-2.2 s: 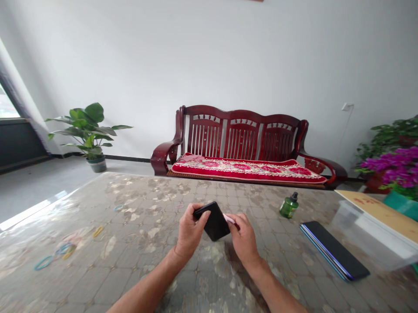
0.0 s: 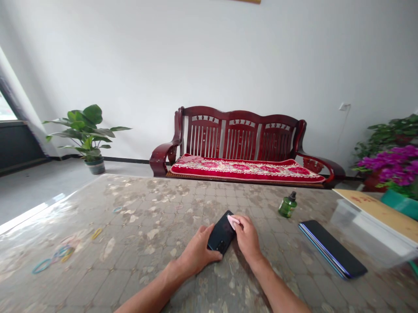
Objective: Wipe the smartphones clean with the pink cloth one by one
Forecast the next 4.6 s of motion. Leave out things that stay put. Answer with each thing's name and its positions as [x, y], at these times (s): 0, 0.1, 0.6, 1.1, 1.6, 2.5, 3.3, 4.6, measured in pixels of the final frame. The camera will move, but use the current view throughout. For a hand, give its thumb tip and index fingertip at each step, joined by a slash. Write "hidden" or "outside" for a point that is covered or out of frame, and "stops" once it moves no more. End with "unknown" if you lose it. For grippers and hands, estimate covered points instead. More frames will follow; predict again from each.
dark blue smartphone: [221, 234] [225, 238] [229, 239] stops
pink cloth: [233, 221] [232, 221] [229, 225] [227, 229] [228, 221] [226, 218] [233, 220] [235, 219]
left hand: [216, 255]/[218, 232] [217, 262]/[222, 241] [221, 261]/[229, 251] [226, 263]/[230, 250] stops
right hand: [235, 221]/[230, 218] [235, 222]/[229, 219] [233, 225]/[227, 222] [231, 230]/[223, 230] [233, 223]/[226, 221] [230, 219]/[225, 221] [236, 221]/[231, 222] [240, 220]/[232, 220]

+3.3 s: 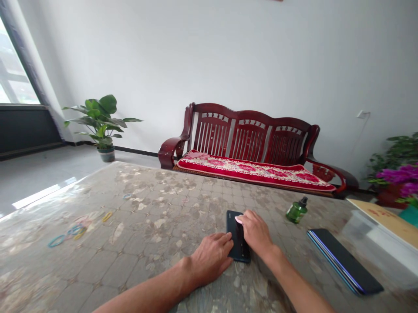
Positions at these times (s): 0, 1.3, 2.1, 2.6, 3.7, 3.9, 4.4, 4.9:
dark blue smartphone: [237, 237] [237, 237] [237, 237] [237, 237] [238, 240] [235, 232] [230, 232] [234, 235]
pink cloth: [239, 219] [241, 218] [231, 223] [232, 232] [253, 217] [253, 218] [251, 219] [239, 226]
left hand: [232, 262]/[234, 250] [232, 260]/[234, 250] [231, 260]/[232, 254] [232, 263]/[230, 255] [222, 234]/[240, 222] [216, 236]/[223, 220] [222, 266]/[225, 237] [229, 255]/[234, 246]
right hand: [243, 220]/[236, 221] [246, 220]/[238, 220] [235, 222]/[229, 226] [236, 232]/[228, 239] [255, 219]/[252, 215] [256, 218]/[253, 215] [253, 220]/[251, 216] [244, 228]/[236, 228]

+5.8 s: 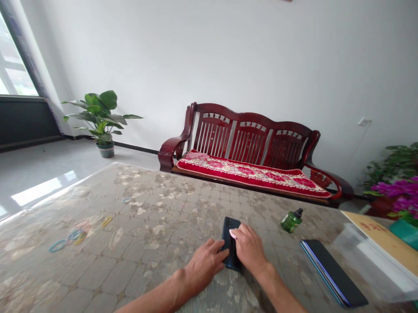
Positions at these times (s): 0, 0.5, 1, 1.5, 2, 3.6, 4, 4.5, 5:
dark blue smartphone: [231, 243] [231, 243] [231, 243] [231, 243] [231, 243] [230, 232] [229, 232] [229, 230] [227, 233]
pink cloth: [233, 233] [232, 236] [226, 235] [227, 217] [225, 228] [238, 238] [248, 238] [253, 236] [253, 236]
left hand: [224, 266]/[228, 259] [225, 266]/[228, 259] [226, 267]/[228, 259] [226, 266]/[228, 258] [226, 267]/[228, 259] [219, 249]/[227, 241] [214, 242]/[223, 234] [228, 233]/[229, 224] [226, 229]/[219, 219]
right hand: [239, 234]/[230, 234] [238, 240]/[229, 240] [232, 237]/[225, 238] [231, 217]/[227, 221] [229, 229]/[223, 233] [243, 237]/[235, 238] [251, 240]/[239, 232] [237, 235]/[233, 230] [230, 232]/[226, 226]

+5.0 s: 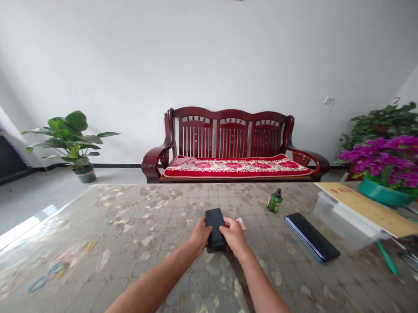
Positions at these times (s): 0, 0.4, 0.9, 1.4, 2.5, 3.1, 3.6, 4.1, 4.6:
dark blue smartphone: [216, 228] [227, 233] [282, 212] [307, 226] hidden [256, 273] [180, 258] [155, 242] [160, 243]
stack of smartphones: [311, 237] [311, 237] [311, 237] [311, 237] hidden [253, 279] [179, 266] [164, 248] [159, 251]
left hand: [215, 224]/[209, 217] [222, 231]/[219, 215] [214, 239]/[213, 220] [213, 241]/[217, 228] [272, 255]/[264, 246] [254, 263]/[250, 250] [180, 249]/[187, 237] [154, 242]/[156, 224] [155, 239]/[156, 224]
right hand: [218, 226]/[215, 221] [224, 220]/[220, 223] [276, 218]/[281, 206] [291, 224]/[301, 213] unknown

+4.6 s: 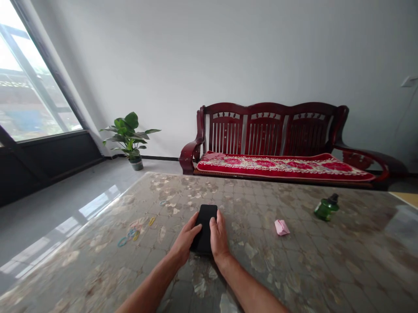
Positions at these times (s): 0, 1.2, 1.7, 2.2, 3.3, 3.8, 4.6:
dark blue smartphone: [205, 229] [195, 217] stops
pink cloth: [281, 227] [281, 227] [281, 225] [274, 225] [252, 217] [251, 219] [270, 221]
stack of smartphones: [204, 236] [198, 222] stops
green spray bottle: [326, 208] [326, 208] [326, 208] [326, 208] [325, 207] [290, 221] [301, 222]
left hand: [201, 225]/[199, 211] [190, 200]/[182, 192] [252, 227]/[246, 208] [279, 226]/[271, 216] [257, 214]/[252, 210] [257, 214]/[253, 208] [270, 213]/[272, 207]
right hand: [213, 218]/[217, 210] [218, 219]/[219, 204] [279, 224]/[279, 222] [275, 224]/[272, 227] [317, 206]/[325, 203] [285, 226]/[285, 214] [267, 222]/[267, 219]

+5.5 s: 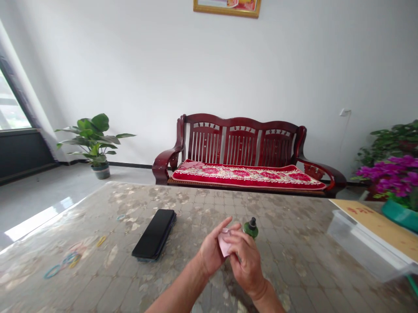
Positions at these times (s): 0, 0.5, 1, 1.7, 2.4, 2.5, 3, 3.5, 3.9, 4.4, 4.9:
pink cloth: [225, 243] [226, 237] [223, 232] [224, 234] [224, 235] [223, 235] [233, 220] [239, 218] [237, 219] [237, 221] [234, 221]
right hand: [232, 249]/[226, 253] [228, 228]/[225, 218] [225, 240]/[226, 223] [226, 231]/[230, 223] [226, 234]/[230, 220] [225, 237]/[229, 220] [265, 210]/[265, 204] [253, 209]/[253, 205] [251, 213]/[250, 204] stops

